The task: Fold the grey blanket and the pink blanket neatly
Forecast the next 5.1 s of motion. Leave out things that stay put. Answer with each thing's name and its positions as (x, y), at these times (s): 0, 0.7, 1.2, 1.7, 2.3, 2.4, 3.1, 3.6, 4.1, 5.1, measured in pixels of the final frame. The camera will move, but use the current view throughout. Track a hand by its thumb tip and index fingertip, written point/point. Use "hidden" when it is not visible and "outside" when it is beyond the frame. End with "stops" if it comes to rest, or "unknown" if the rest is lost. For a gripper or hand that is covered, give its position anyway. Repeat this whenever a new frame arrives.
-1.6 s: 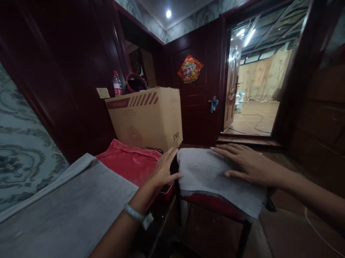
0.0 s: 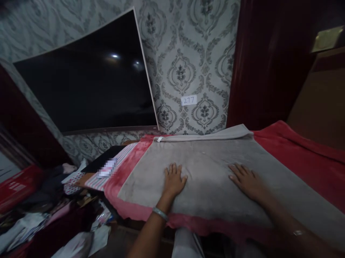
left hand: (186, 177)/(181, 166) (147, 168)/(144, 163) (156, 164)/(151, 159) (172, 165)/(171, 158) (170, 163)/(170, 157) (170, 163)/(169, 157) (172, 162)/(171, 156) (197, 159)/(194, 155) (246, 167)/(237, 158) (220, 181)/(214, 176)
right hand: (230, 176)/(229, 166) (231, 178)/(230, 167) (230, 176)/(230, 166) (229, 174)/(229, 165) (212, 158)/(210, 151) (226, 155)/(225, 150) (239, 174)/(233, 164) (254, 161)/(252, 154) (260, 160)/(258, 154) (247, 165)/(244, 159)

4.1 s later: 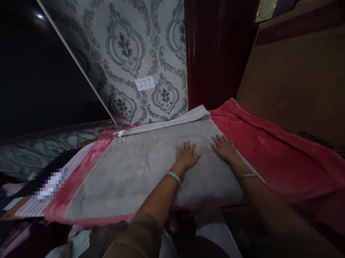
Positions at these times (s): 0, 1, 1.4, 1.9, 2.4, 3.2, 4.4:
left hand: (199, 153)/(194, 145) (177, 172)/(172, 168) (169, 169)/(169, 171) (171, 168)/(169, 173) (164, 168)/(166, 170) (162, 171)/(165, 165) (174, 167)/(169, 156)
right hand: (211, 143)/(211, 137) (201, 150)/(200, 144) (201, 151)/(200, 145) (201, 151)/(200, 145) (202, 151)/(200, 145) (176, 167)/(174, 169) (178, 166)/(177, 168)

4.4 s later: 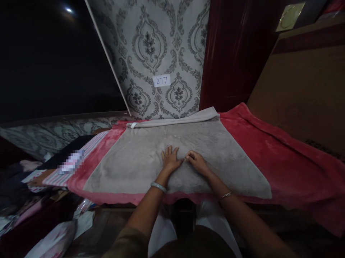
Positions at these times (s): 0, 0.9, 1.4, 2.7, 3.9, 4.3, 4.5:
left hand: (182, 159)/(178, 149) (181, 157)/(177, 148) (184, 159)/(177, 148) (168, 149)/(169, 146) (177, 157)/(174, 146) (167, 150)/(168, 145) (168, 150)/(168, 145)
right hand: (186, 157)/(186, 160) (186, 156)/(185, 159) (185, 158)/(185, 161) (184, 157)/(183, 158) (183, 173)/(184, 176) (192, 211)/(186, 213) (183, 174)/(177, 172)

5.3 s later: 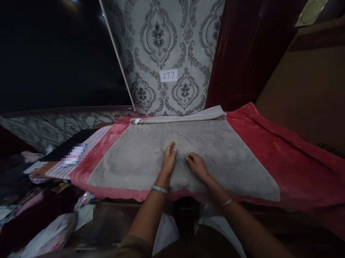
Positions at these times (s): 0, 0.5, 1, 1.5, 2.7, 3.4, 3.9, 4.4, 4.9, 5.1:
left hand: (176, 150)/(174, 142) (176, 151)/(175, 142) (184, 161)/(178, 144) (183, 161)/(181, 147) unknown
right hand: (186, 158)/(186, 160) (184, 162)/(184, 161) (187, 159)/(187, 161) (189, 156)/(185, 158) (226, 163)/(228, 153) (243, 158)/(239, 159) (244, 155)/(240, 155) (244, 154)/(241, 155) (243, 155)/(240, 155) (241, 154)/(238, 154)

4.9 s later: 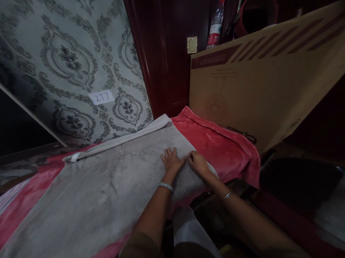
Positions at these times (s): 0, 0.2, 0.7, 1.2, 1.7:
left hand: (185, 156)/(174, 149) (185, 157)/(174, 149) (185, 157)/(175, 149) (185, 158)/(175, 150) (191, 166)/(190, 156)
right hand: (190, 157)/(188, 158) (189, 157)/(187, 158) (188, 157)/(186, 159) (187, 161)/(187, 163) (212, 222)/(203, 216)

